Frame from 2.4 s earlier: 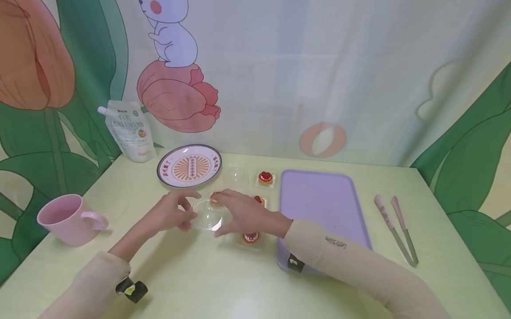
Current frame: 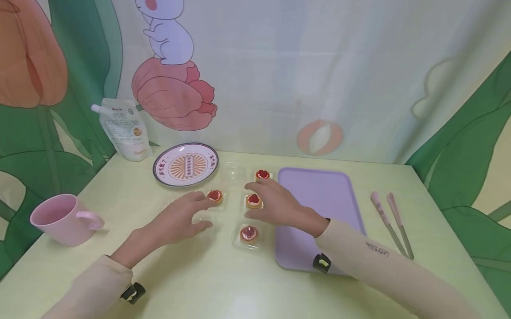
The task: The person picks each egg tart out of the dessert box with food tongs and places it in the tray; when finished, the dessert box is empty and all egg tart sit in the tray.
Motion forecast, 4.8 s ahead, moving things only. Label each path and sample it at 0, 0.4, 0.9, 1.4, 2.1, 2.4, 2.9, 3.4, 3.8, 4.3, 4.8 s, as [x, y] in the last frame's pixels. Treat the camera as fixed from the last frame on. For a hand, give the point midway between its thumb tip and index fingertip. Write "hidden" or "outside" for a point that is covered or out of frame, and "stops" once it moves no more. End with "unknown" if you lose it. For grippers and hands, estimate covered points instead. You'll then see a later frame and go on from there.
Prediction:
left hand: [219, 211] [240, 222] [245, 227] [247, 228] stops
right hand: [247, 199] [256, 214] [255, 227] [256, 228] [255, 229] stops

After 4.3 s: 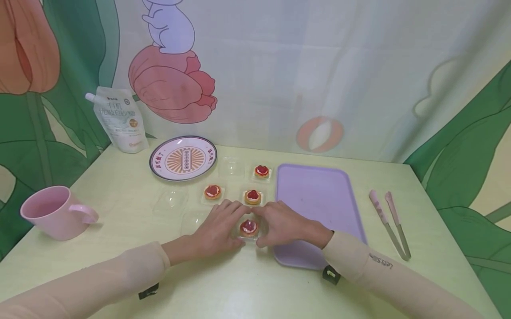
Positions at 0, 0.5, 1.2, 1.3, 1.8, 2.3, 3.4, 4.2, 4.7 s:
clear plastic dome lid: [248, 228] [249, 228] [249, 230] [249, 229] [249, 229] [249, 229] [248, 227] [249, 218] [247, 196]
left hand: [249, 222] [249, 223] [253, 225] [252, 225] [252, 225] [252, 225] [251, 225] [251, 214] [241, 186]
right hand: [254, 223] [251, 226] [251, 224] [251, 223] [254, 227] [254, 227] [250, 222] [249, 213] [253, 196]

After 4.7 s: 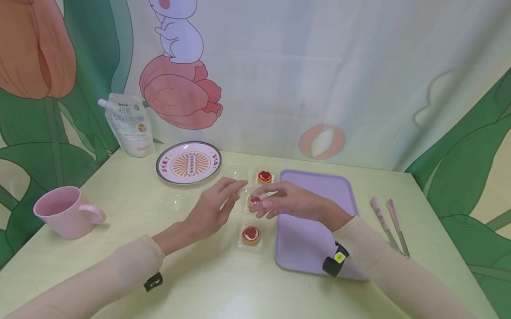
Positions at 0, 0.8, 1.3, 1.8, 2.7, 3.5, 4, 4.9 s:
clear plastic dome lid: [251, 198] [246, 194] [236, 179] [218, 183] [173, 202] [159, 226] [154, 235] [157, 232]
left hand: [245, 189] [240, 180] [229, 170] [210, 172] [172, 192] [153, 212] [150, 218] [153, 215]
right hand: [256, 199] [254, 186] [250, 174] [228, 179] [184, 205] [166, 223] [163, 229] [169, 227]

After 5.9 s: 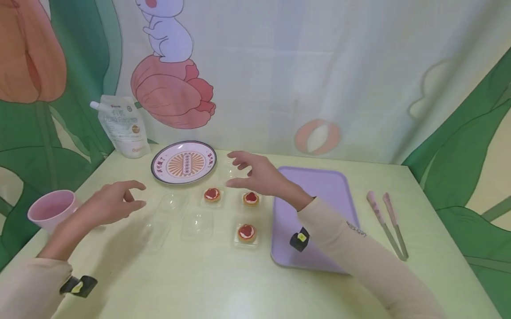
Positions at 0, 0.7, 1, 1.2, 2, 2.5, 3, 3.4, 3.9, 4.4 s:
pink-tipped metal tongs: [388, 223] [388, 223] [388, 223] [388, 223] [388, 223] [378, 217] [379, 216] [385, 210] [401, 172] [394, 167]
left hand: [156, 195] [203, 186] [211, 187] [214, 188] stops
right hand: [230, 170] [319, 161] [346, 173] [363, 184] [375, 208] [369, 209] [371, 205] [385, 204] [382, 180] [370, 165]

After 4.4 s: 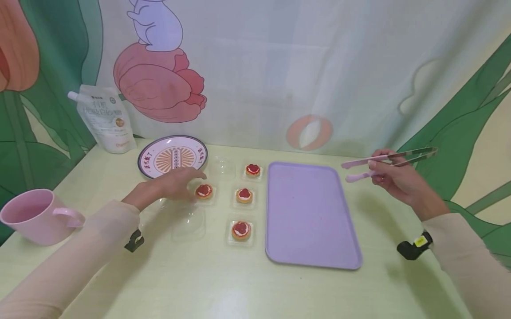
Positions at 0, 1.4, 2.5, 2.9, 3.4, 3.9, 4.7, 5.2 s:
pink-tipped metal tongs: [389, 163] [313, 158] [225, 167] [221, 167] [219, 169] [219, 170] [222, 165] [252, 150]
egg tart with red topping: [204, 191] [204, 191] [204, 191] [204, 191] [203, 191] [204, 190] [204, 185] [227, 165]
right hand: [363, 161] [294, 160] [214, 172] [214, 175] [212, 176] [213, 178] [214, 174] [239, 157]

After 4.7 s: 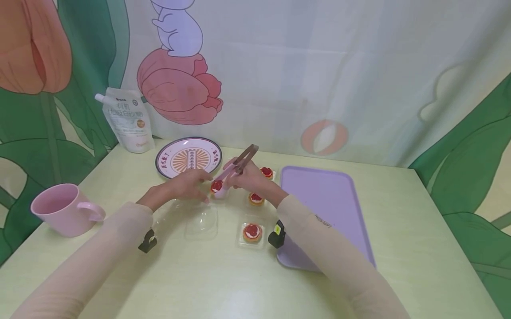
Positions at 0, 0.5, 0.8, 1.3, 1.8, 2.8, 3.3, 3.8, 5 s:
pink-tipped metal tongs: [236, 167] [266, 152] [300, 148] [328, 161] [327, 165] [335, 163] [340, 156] [331, 152] [292, 153]
egg tart with red topping: [217, 186] [241, 167] [272, 163] [301, 175] [302, 179] [306, 184] [306, 184] [306, 184] hidden
left hand: [215, 187] [215, 187] [215, 187] [215, 187] [215, 187] [215, 187] [215, 185] [225, 171] [262, 166]
right hand: [227, 175] [253, 159] [282, 155] [308, 166] [309, 169] [316, 168] [319, 163] [311, 157] [279, 158]

